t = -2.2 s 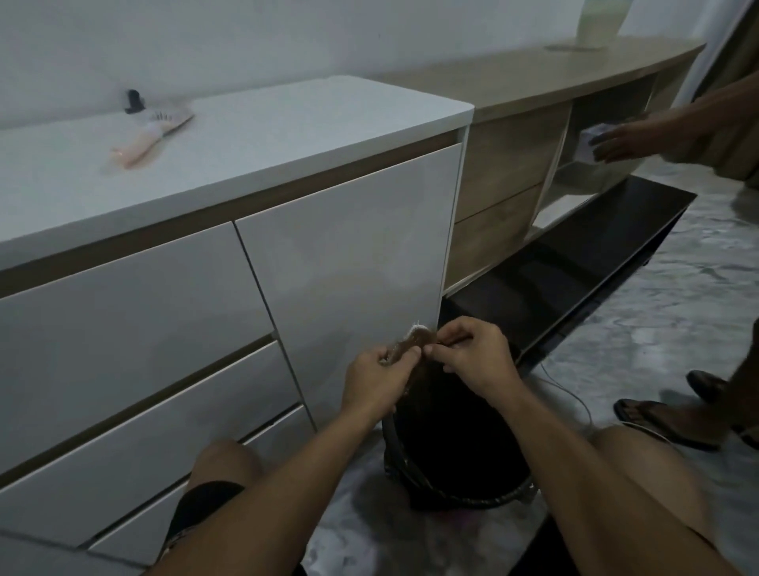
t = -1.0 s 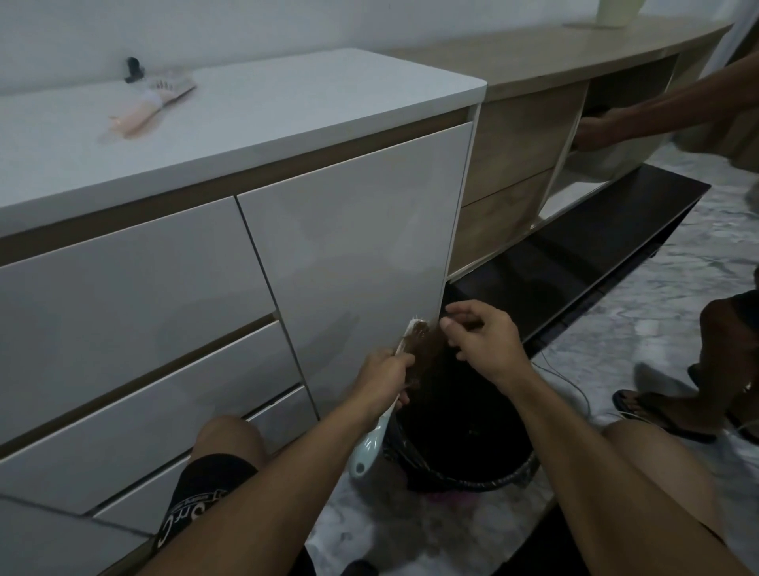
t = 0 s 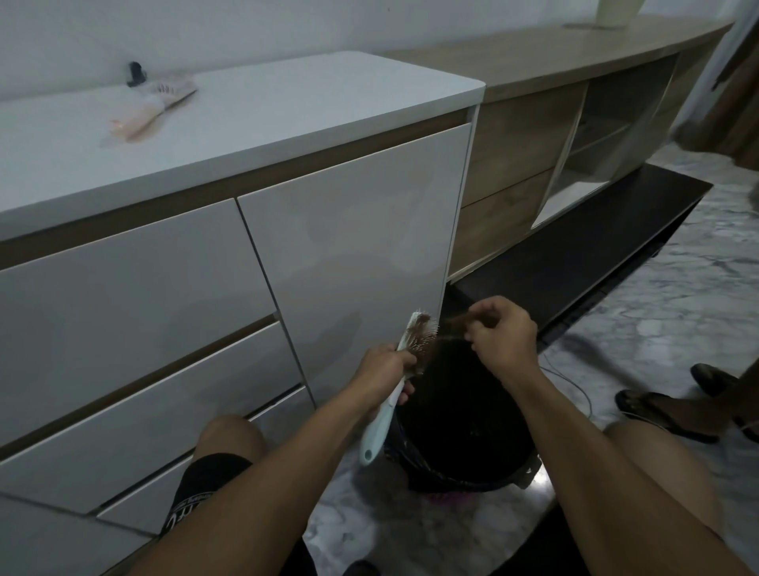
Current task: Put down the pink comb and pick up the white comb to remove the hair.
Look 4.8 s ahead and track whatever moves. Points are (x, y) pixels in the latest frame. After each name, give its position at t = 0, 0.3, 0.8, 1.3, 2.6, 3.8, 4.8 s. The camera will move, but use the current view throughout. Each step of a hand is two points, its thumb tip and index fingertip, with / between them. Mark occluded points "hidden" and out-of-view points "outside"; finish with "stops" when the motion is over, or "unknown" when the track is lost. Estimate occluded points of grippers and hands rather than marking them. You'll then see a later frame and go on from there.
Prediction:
white hairbrush with pale blue handle: (395, 385) (399, 386) (398, 381) (398, 378) (395, 368) (398, 360) (405, 360)
clump of brown hair: (436, 340) (436, 347) (433, 346) (433, 340) (427, 337) (428, 328) (443, 323)
left hand: (411, 361)/(417, 362) (423, 366)/(432, 358) (425, 364)/(430, 352) (417, 364)/(422, 362) (403, 367)/(411, 361) (408, 357)/(414, 352) (414, 358)/(420, 353)
right hand: (471, 323)/(467, 310) (440, 337)/(437, 324) (430, 338)/(435, 322) (441, 335)/(437, 314) (442, 334)/(439, 327) (425, 343)/(424, 328) (452, 330)/(446, 314)

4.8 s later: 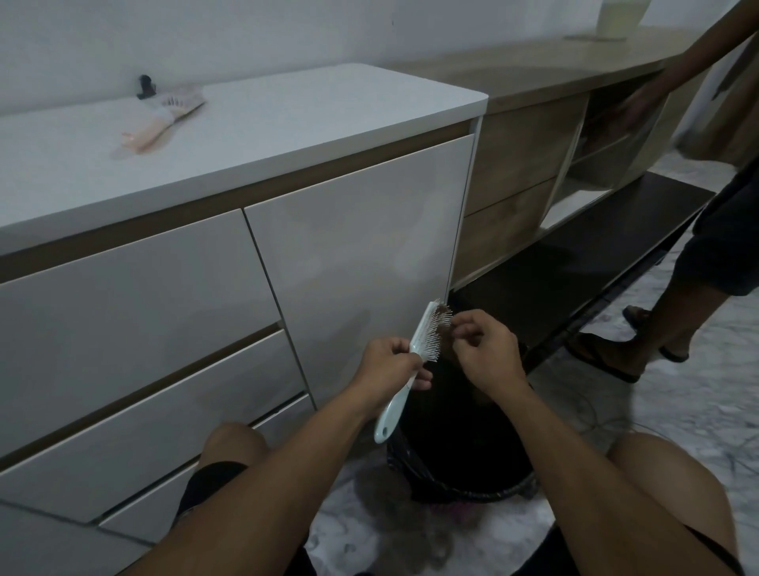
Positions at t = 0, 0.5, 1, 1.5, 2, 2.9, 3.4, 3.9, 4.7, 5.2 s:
white hairbrush with pale blue handle: (409, 369) (408, 370) (409, 369) (414, 372) (415, 373) (413, 369) (406, 365) (413, 376) (454, 368) (454, 368)
clump of brown hair: (447, 333) (459, 343) (465, 356) (468, 355) (469, 359) (456, 370) (463, 399) (471, 402) (491, 382) hidden
left hand: (418, 367)/(424, 362) (416, 366)/(422, 363) (417, 367)/(423, 363) (420, 372)/(428, 366) (419, 376)/(427, 366) (419, 369)/(425, 362) (412, 362)/(416, 354) (418, 375)/(424, 368) (463, 361)/(455, 357) (464, 364)/(459, 357)
right hand: (456, 339)/(450, 323) (474, 324)/(468, 323) (472, 327)/(469, 321) (473, 324)/(472, 315) (469, 327)/(466, 325) (460, 335)/(460, 329) (453, 363)/(444, 359) (463, 369)/(451, 362) (491, 353)/(486, 345) (497, 340)/(497, 337)

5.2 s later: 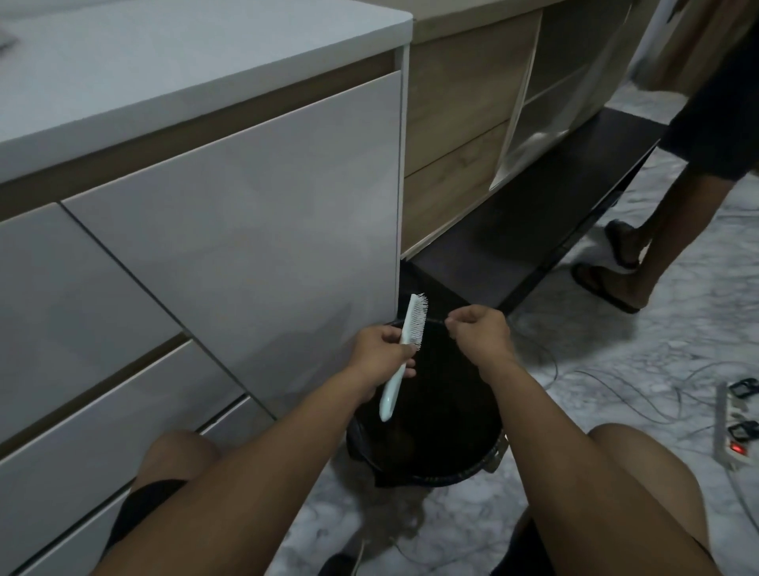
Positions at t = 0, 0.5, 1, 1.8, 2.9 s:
white hairbrush with pale blue handle: (403, 355) (405, 368) (397, 379) (358, 345) outside
left hand: (412, 350)/(409, 342) (417, 368)/(419, 344) (402, 382)/(411, 368) (366, 332)/(370, 318) outside
right hand: (448, 320)/(447, 316) (440, 304)/(445, 312) (457, 305)/(452, 316) (405, 292)/(407, 304) outside

